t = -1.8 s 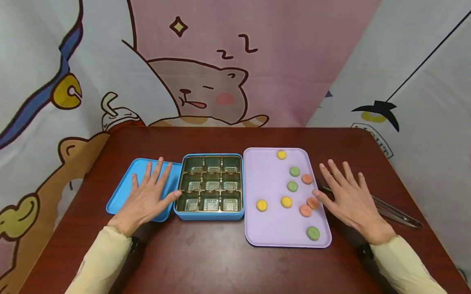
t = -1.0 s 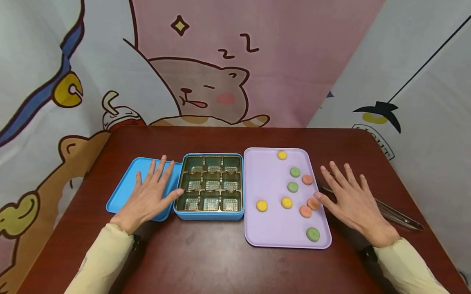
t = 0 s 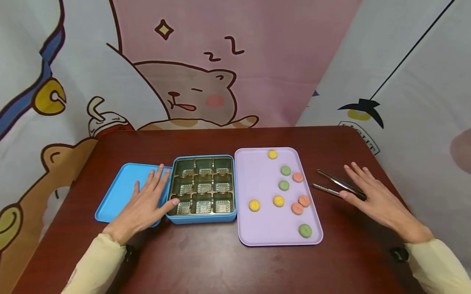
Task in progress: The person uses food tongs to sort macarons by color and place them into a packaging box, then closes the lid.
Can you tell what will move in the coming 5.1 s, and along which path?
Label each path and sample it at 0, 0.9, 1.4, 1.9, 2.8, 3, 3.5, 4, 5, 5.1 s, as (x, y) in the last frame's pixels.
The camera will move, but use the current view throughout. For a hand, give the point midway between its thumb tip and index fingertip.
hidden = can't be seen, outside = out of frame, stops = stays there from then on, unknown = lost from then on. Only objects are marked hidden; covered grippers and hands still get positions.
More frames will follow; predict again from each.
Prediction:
metal food tongs: (358, 196) (359, 196) (358, 195) (355, 187) (307, 204) (305, 206) (303, 205) (303, 205) (274, 197) (268, 197)
yellow macaron: (254, 205) (254, 205) (254, 205) (254, 205) (254, 205) (254, 205) (254, 205) (255, 205) (222, 197) (217, 200)
right hand: (350, 180) (360, 196) (355, 196) (355, 188) (307, 208) (304, 210) (302, 209) (301, 208) (273, 201) (267, 200)

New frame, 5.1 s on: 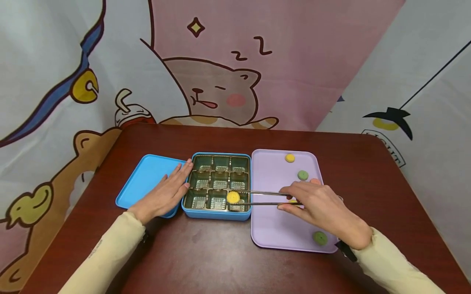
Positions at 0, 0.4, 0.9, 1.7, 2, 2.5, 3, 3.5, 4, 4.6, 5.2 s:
metal food tongs: (288, 199) (261, 195) (244, 192) (270, 189) (303, 187) (339, 200) (352, 214) (350, 214) (349, 210) (348, 207) (321, 196)
yellow macaron: (233, 198) (210, 198) (198, 198) (199, 203) stops
yellow macaron: (293, 201) (293, 201) (293, 201) (293, 201) (293, 201) (293, 201) (293, 201) (293, 201) (296, 201) (294, 198) (266, 191)
right hand: (285, 203) (261, 199) (245, 197) (270, 191) (303, 190) (340, 203) (356, 219) (352, 219) (351, 216) (349, 212) (323, 201)

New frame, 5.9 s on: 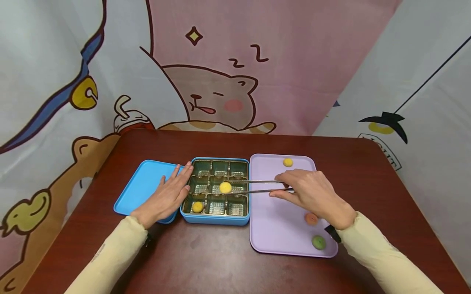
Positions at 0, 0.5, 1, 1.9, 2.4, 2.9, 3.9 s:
metal food tongs: (278, 186) (253, 179) (246, 177) (244, 177) (269, 171) (304, 167) (334, 173)
yellow macaron: (225, 188) (207, 182) (201, 183) (202, 191) stops
right hand: (280, 191) (258, 184) (251, 183) (249, 184) (274, 178) (308, 173) (335, 175)

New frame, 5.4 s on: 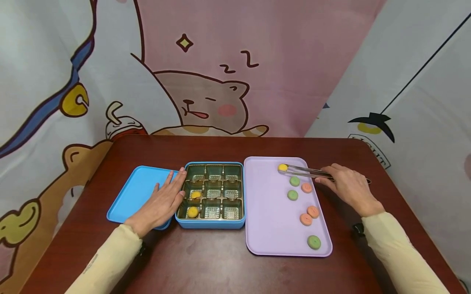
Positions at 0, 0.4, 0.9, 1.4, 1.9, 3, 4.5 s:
metal food tongs: (325, 174) (325, 173) (316, 173) (306, 173) (292, 171) (245, 168) (237, 164)
yellow macaron: (283, 167) (281, 166) (270, 167) (258, 167) (244, 164) (203, 172) (198, 177)
right hand: (326, 178) (325, 177) (316, 178) (306, 178) (293, 175) (246, 171) (239, 167)

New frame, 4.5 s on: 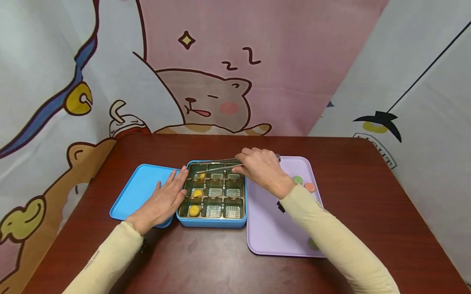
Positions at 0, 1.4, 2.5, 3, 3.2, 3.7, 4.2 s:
metal food tongs: (238, 163) (316, 179) (349, 193) (348, 192) (345, 191) (335, 187) (335, 188)
green macaron: (297, 180) (297, 180) (297, 180) (297, 180) (296, 179) (288, 177) (288, 177)
right hand: (240, 166) (320, 186) (351, 197) (348, 197) (346, 196) (336, 192) (335, 193)

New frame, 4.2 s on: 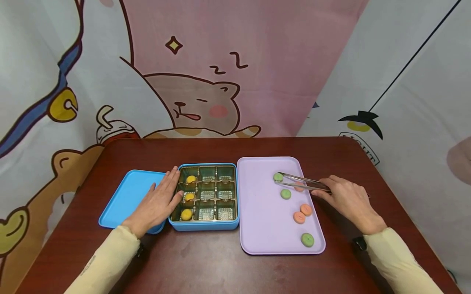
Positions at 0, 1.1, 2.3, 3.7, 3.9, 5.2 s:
metal food tongs: (322, 185) (320, 185) (295, 192) (253, 200) (251, 200) (275, 194)
green macaron: (278, 176) (274, 175) (245, 185) (205, 207) (204, 208) (204, 214)
right hand: (323, 190) (320, 190) (295, 195) (254, 203) (252, 203) (274, 198)

